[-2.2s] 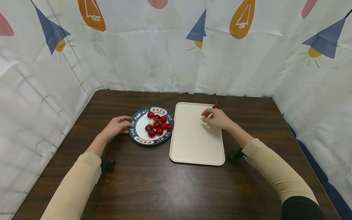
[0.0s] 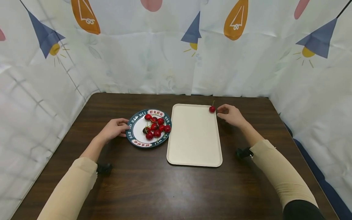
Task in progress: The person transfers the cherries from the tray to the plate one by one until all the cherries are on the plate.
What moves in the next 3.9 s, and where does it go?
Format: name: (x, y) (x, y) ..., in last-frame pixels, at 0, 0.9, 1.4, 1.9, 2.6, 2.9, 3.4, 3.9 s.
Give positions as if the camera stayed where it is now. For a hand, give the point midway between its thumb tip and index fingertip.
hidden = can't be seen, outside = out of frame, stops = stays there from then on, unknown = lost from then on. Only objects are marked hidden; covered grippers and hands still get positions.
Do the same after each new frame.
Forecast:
red cherry with stem: (212, 109) (210, 112) (203, 112) (191, 113) (175, 119) (170, 121) (165, 124) (165, 125)
right hand: (214, 112) (205, 113) (198, 113) (185, 115) (168, 121) (163, 123) (158, 126) (160, 125)

